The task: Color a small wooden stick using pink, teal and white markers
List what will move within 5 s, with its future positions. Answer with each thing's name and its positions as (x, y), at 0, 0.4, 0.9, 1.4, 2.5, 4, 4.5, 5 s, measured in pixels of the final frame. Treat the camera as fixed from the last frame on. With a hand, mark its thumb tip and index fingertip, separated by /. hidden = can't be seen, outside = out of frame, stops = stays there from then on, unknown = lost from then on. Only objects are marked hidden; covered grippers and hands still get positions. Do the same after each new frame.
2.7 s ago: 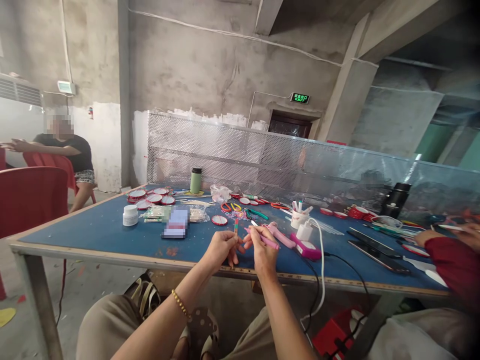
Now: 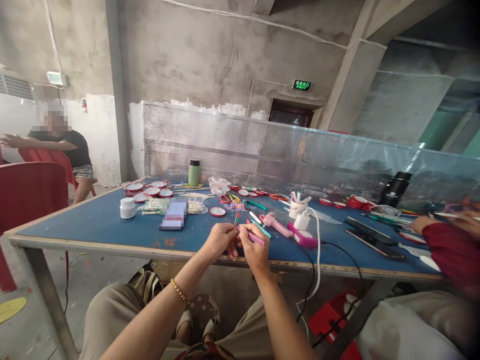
pink marker: (253, 237) (253, 237) (252, 236) (252, 237) (253, 236) (265, 237) stops
right hand: (242, 226)/(240, 232) (243, 226)/(241, 233) (241, 227)/(239, 232) (242, 226)/(239, 232) (242, 226)/(240, 231) (253, 224)/(248, 230) stops

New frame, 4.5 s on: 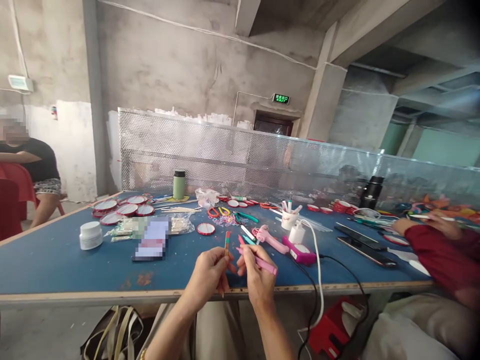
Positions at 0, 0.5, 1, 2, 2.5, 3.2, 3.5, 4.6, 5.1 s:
pink marker: (259, 261) (259, 260) (258, 259) (247, 259) (249, 259) (246, 260) stops
right hand: (246, 245)/(240, 253) (245, 245)/(240, 250) (243, 244)/(240, 248) (231, 246)/(228, 253) (233, 245)/(230, 252) (230, 247)/(227, 254) stops

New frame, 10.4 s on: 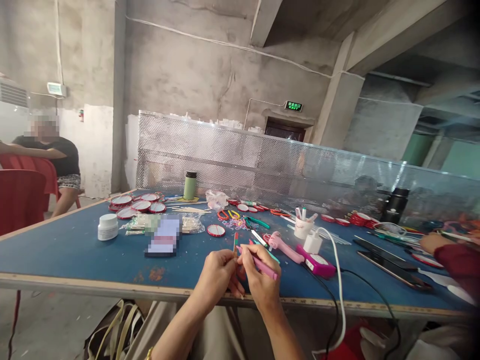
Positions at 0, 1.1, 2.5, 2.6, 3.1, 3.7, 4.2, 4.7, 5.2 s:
small wooden stick with colored stripes: (235, 248) (235, 248) (234, 248) (235, 248) (236, 248) (235, 248) (231, 249) (225, 238) (228, 214)
pink marker: (260, 265) (262, 267) (261, 265) (260, 265) (262, 266) (261, 266) (282, 264) (280, 262) (247, 257)
left hand: (245, 257)/(241, 269) (246, 254)/(242, 269) (246, 255)/(242, 269) (246, 255)/(241, 269) (245, 257)/(242, 271) (246, 255)/(242, 270) (241, 253)/(241, 261) (234, 248)/(231, 252) (234, 218)/(229, 222)
right hand: (246, 247)/(241, 256) (247, 249)/(243, 259) (248, 249)/(243, 256) (247, 249)/(243, 256) (247, 249)/(242, 255) (247, 249)/(242, 257) (266, 244)/(260, 244) (275, 252)/(264, 246) (245, 249)/(246, 252)

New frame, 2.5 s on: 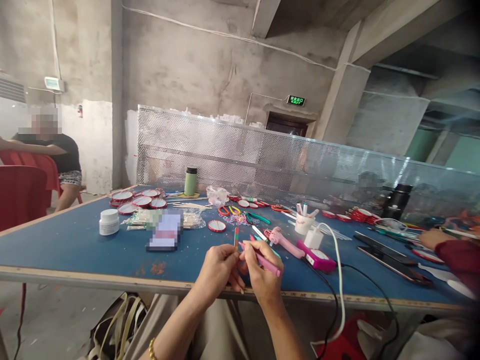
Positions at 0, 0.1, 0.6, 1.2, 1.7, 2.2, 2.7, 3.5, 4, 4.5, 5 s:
small wooden stick with colored stripes: (235, 243) (236, 243) (237, 243) (236, 243) (232, 244) (226, 234) (229, 210) (229, 222) (230, 219) (229, 217) (227, 214)
pink marker: (262, 260) (261, 260) (262, 261) (263, 261) (284, 258) (289, 255) (249, 250) (245, 241) stops
white marker with green end: (259, 233) (259, 233) (259, 233) (259, 233) (259, 233) (259, 233) (259, 233) (259, 233) (263, 218) (266, 205) (275, 238)
left hand: (247, 250)/(242, 264) (247, 250)/(242, 263) (246, 252)/(243, 265) (247, 250)/(243, 265) (242, 248)/(242, 256) (235, 243)/(232, 247) (236, 213)/(230, 217) (235, 225)/(229, 228) (237, 221)/(229, 227) (235, 222)/(229, 226) (233, 220)/(229, 224)
right hand: (249, 244)/(244, 251) (248, 244)/(244, 251) (248, 244)/(243, 250) (248, 244)/(243, 252) (267, 239)/(261, 239) (276, 247)/(265, 241) (246, 244)/(247, 247) (279, 229)/(277, 237) (249, 229)/(252, 224) (262, 221)/(258, 213) (284, 234)/(277, 227)

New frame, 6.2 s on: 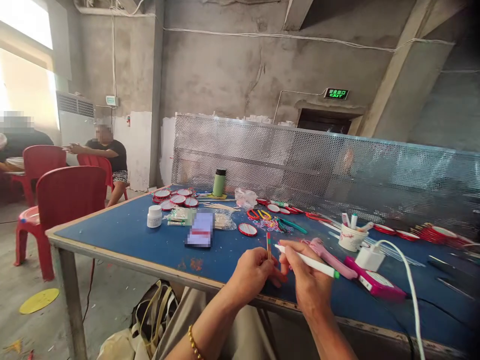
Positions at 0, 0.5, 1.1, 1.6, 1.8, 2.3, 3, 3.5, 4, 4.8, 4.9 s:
white marker with green end: (307, 261) (303, 271) (301, 276) stops
left hand: (278, 263)/(279, 268) (283, 260)/(278, 270) (282, 260)/(277, 274) (279, 261)/(277, 276) stops
right hand: (287, 247)/(282, 244) (282, 253)/(278, 253) (282, 258)/(277, 262) (282, 258)/(277, 261) (282, 258)/(277, 260) (282, 257)/(277, 260) (281, 258)/(276, 262) (281, 259)/(276, 264) (281, 260)/(277, 267) (283, 258)/(277, 261) (282, 258)/(277, 260)

